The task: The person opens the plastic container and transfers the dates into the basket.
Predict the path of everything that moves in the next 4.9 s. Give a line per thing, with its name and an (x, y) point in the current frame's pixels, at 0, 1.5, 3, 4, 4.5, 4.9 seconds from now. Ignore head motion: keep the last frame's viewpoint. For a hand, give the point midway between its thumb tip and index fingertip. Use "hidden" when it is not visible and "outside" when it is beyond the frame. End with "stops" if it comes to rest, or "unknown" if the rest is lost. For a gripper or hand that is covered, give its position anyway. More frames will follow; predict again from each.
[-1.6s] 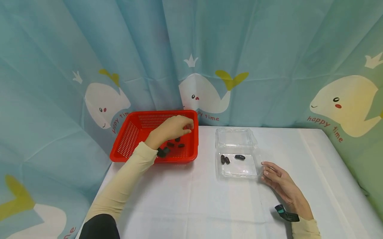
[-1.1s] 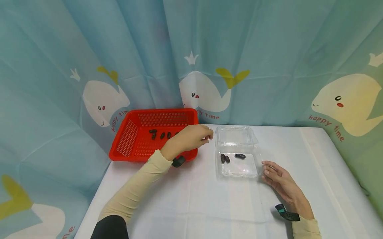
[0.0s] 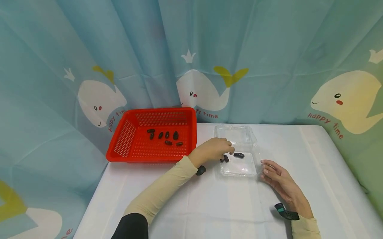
small dark date: (226, 159) (234, 162) (236, 152) (193, 139) (172, 131) (160, 125)
left hand: (227, 157) (234, 165) (235, 154) (192, 140) (171, 131) (159, 124)

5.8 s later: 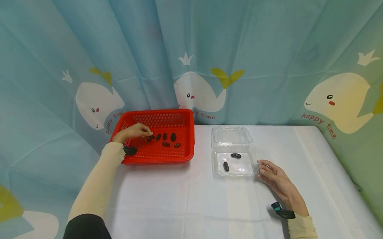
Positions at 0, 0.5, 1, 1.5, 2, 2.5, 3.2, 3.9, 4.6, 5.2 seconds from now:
small dark date: (151, 137) (155, 142) stops
left hand: (151, 136) (154, 143) (154, 144) (154, 141) (156, 138) (165, 135) (180, 135) (200, 145) (225, 158) (229, 165)

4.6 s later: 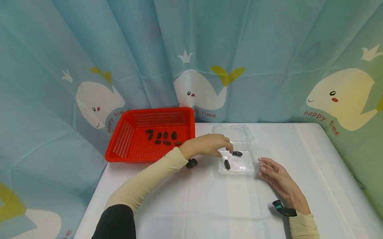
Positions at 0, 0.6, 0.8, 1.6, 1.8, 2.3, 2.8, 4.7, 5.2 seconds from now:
dark oblong date: (227, 165) (227, 165) (227, 165) (232, 164) (235, 163) (234, 157) (209, 156) hidden (149, 138)
left hand: (226, 156) (229, 163) (230, 167) (232, 164) (234, 162) (232, 157) (207, 153) unknown

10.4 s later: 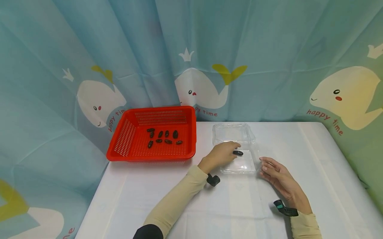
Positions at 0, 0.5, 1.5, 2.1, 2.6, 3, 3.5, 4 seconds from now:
dark oblong date: (238, 153) (239, 153) (239, 153) (228, 148) (206, 140) (188, 134) (181, 128) (181, 124)
left hand: (239, 152) (238, 157) (237, 155) (226, 150) (204, 143) (188, 137) (180, 129) (179, 125)

